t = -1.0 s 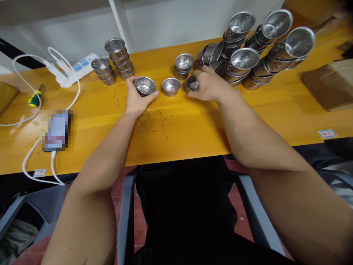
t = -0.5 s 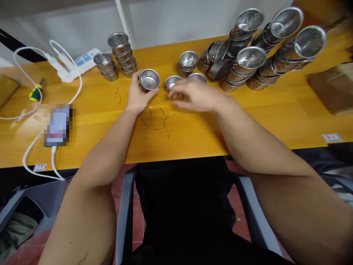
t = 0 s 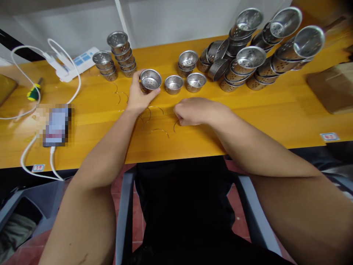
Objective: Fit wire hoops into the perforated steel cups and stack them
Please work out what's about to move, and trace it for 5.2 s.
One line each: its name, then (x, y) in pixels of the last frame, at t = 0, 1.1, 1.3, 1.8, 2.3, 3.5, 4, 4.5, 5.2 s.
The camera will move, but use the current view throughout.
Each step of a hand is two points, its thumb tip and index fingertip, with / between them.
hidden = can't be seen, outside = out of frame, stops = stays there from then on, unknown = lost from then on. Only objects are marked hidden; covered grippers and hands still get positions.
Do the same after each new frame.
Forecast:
perforated steel cup: (150, 81) (147, 77) (147, 76) (142, 77) (150, 81) (160, 87) (162, 91) (164, 92) (165, 93)
thin wire hoop: (175, 123) (170, 111) (171, 107) (169, 91) (175, 74) (172, 74) (173, 79) (172, 83) (172, 84)
left hand: (160, 90)/(146, 72) (159, 83)/(144, 65) (158, 85)/(144, 66) (154, 83)/(142, 66) (154, 89)/(149, 74) (166, 108)/(162, 79) (169, 109)/(163, 82) (172, 110)/(165, 83) (173, 112)/(166, 84)
right hand: (182, 121)/(181, 121) (178, 115)/(178, 116) (177, 113)/(177, 111) (161, 95)/(169, 94) (169, 69)/(171, 69) (163, 78)/(168, 79) (167, 74)/(175, 81) (163, 86)/(171, 88) (163, 84)/(171, 85)

